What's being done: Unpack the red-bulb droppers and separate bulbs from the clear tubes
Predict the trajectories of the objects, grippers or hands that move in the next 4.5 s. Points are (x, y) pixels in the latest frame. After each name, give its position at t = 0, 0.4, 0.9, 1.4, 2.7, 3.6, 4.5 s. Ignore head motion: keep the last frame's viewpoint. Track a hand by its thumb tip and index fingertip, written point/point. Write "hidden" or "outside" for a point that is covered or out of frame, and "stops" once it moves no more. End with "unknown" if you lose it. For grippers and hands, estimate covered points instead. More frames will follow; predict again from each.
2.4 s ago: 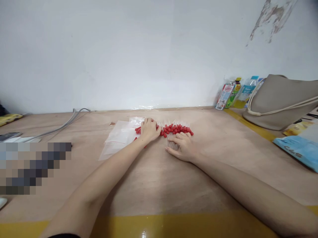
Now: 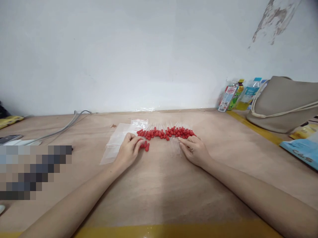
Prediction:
red dropper bulb: (139, 138) (133, 138) (133, 144) stops
red dropper bulb: hidden hidden hidden hidden (161, 150) (160, 153) (138, 136)
clear dropper tube: hidden hidden hidden hidden (166, 150) (166, 154) (172, 139)
left hand: (139, 140)/(143, 139) (134, 138)/(134, 132) (163, 142)/(164, 139) (166, 134)/(166, 135) (162, 152)/(164, 149) (161, 156)/(163, 156) (138, 139)/(141, 137)
right hand: (183, 143)/(179, 139) (177, 141)/(176, 142) (169, 151)/(169, 145) (168, 156)/(169, 147) (169, 152)/(166, 149) (171, 156)/(164, 153) (176, 143)/(172, 140)

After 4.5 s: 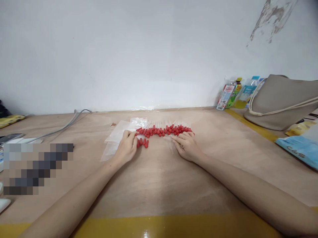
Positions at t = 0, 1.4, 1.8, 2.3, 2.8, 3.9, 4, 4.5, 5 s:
red dropper bulb: (137, 134) (131, 141) stops
red dropper bulb: hidden hidden hidden hidden (156, 144) (158, 151) (158, 151) (153, 148) (149, 144)
clear dropper tube: hidden hidden hidden (162, 123) (166, 140) (163, 151) (164, 151) (164, 154) (169, 137)
left hand: (137, 137)/(140, 135) (164, 129)/(161, 129) (160, 128)/(161, 128) (160, 126)/(160, 123) (153, 147)/(153, 146) (159, 152)/(162, 152) (159, 152)/(162, 153) (158, 155)/(160, 158) (147, 147)/(152, 143)
right hand: (174, 141)/(170, 138) (177, 135)/(178, 140) (175, 142)/(177, 138) (177, 140)/(177, 142) (172, 141)/(170, 132) (166, 151)/(166, 152) (166, 152)/(166, 152) (169, 154)/(166, 154) (174, 141)/(171, 138)

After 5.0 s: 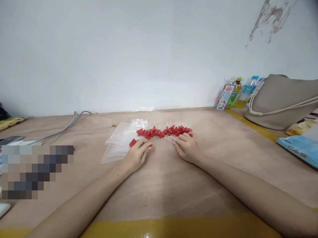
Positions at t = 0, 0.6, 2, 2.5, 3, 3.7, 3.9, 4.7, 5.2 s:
red dropper bulb: (150, 145) (131, 138) (129, 141) (129, 141) (129, 141) (129, 141) (129, 141) hidden hidden
red dropper bulb: hidden hidden (156, 139) (158, 146) (161, 150) (160, 153) (152, 149) (128, 135) (128, 140)
clear dropper tube: hidden hidden (167, 133) (167, 146) (166, 150) (166, 153) (169, 149) (163, 140) hidden
left hand: (148, 148)/(153, 145) (134, 139)/(131, 139) (153, 142)/(156, 139) (156, 151)/(160, 145) (163, 153)/(166, 149) (161, 155)/(162, 157) (154, 152)/(156, 154) (131, 137)/(127, 134) (135, 134)/(132, 135)
right hand: (175, 142)/(172, 139) (171, 143)/(169, 141) (171, 143)/(172, 129) (169, 148)/(167, 146) (167, 152)/(166, 152) (169, 155)/(165, 155) (173, 150)/(170, 149) (166, 143)/(164, 143) (158, 156)/(159, 147)

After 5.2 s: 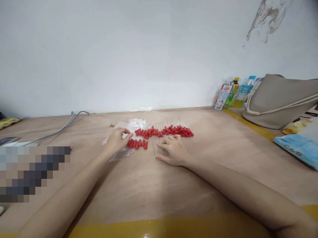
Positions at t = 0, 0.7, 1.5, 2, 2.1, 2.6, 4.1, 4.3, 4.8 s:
red dropper bulb: hidden (146, 126) (158, 149) (158, 152) (158, 152) hidden (126, 140) stops
left hand: (133, 134)/(130, 135) (144, 127)/(143, 131) (158, 153)/(160, 148) (159, 153)/(161, 152) (159, 153)/(161, 154) (158, 155)/(160, 157) (130, 137)/(125, 138) (131, 133)/(128, 136) (138, 128)/(135, 131)
right hand: (156, 156)/(158, 147) (167, 143)/(167, 140) (164, 151)/(162, 149) (163, 153)/(165, 154) (164, 153)/(164, 154) (167, 154)/(164, 154) (159, 153)/(162, 148) (158, 154)/(162, 148) (163, 148)/(165, 145)

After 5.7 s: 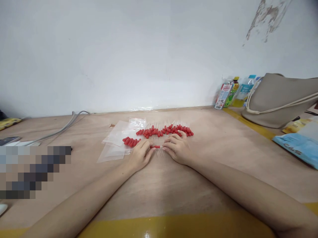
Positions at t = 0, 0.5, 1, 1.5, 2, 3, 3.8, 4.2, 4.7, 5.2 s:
red dropper bulb: (157, 147) (159, 149) hidden hidden hidden (126, 136) hidden hidden (125, 139) (125, 139)
clear dropper tube: (163, 147) (163, 149) (161, 152) (161, 154) (165, 148) (162, 143) hidden hidden hidden hidden
red dropper bulb: hidden hidden hidden hidden hidden hidden (137, 132) (134, 123) (153, 143) (155, 147)
left hand: (155, 149)/(156, 146) (159, 151)/(161, 151) (158, 153)/(158, 157) (156, 154)/(157, 157) (150, 153)/(152, 157) (128, 137)/(129, 135) (138, 131)/(135, 132) (132, 125)/(132, 125) (150, 148)/(151, 148) (157, 151)/(158, 144)
right hand: (164, 148)/(164, 147) (162, 150)/(161, 151) (164, 153)/(161, 154) (167, 153)/(162, 153) (173, 148)/(167, 148) (161, 148)/(162, 146) (161, 147)/(163, 146) (163, 144)/(164, 142) (162, 148)/(160, 140) (163, 147)/(164, 148)

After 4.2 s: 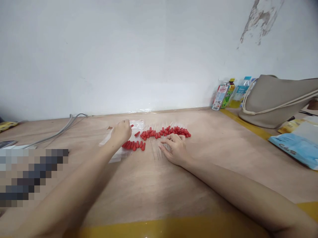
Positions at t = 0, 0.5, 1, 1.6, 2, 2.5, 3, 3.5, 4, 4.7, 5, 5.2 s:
red dropper bulb: (132, 126) (151, 145) (153, 149) (155, 152) (147, 146) (138, 139) (131, 133) (125, 136) (123, 142) stops
clear dropper tube: hidden (158, 143) (159, 149) (158, 152) (158, 153) (160, 150) (164, 138) (163, 142) hidden hidden hidden hidden
red-bulb dropper: hidden hidden hidden hidden hidden hidden (140, 134) (140, 134) (140, 134) (139, 130) (151, 135) (154, 146)
left hand: (130, 128)/(130, 128) (147, 150)/(148, 150) (154, 153)/(156, 146) (155, 153)/(158, 150) (154, 154)/(155, 156) (148, 153)/(151, 154) (131, 135)/(133, 130) (128, 138)/(123, 136) (133, 139)/(128, 139) (140, 130)/(137, 132) (144, 137)/(143, 138) (149, 148)/(148, 148)
right hand: (161, 146)/(162, 144) (159, 150)/(157, 141) (161, 149)/(161, 150) (159, 153)/(158, 153) (159, 154)/(156, 153) (167, 150)/(162, 151) (168, 142)/(164, 139) (165, 144)/(164, 144) (157, 155)/(160, 148) (160, 149)/(162, 144) (162, 147)/(163, 133) (161, 150)/(159, 140)

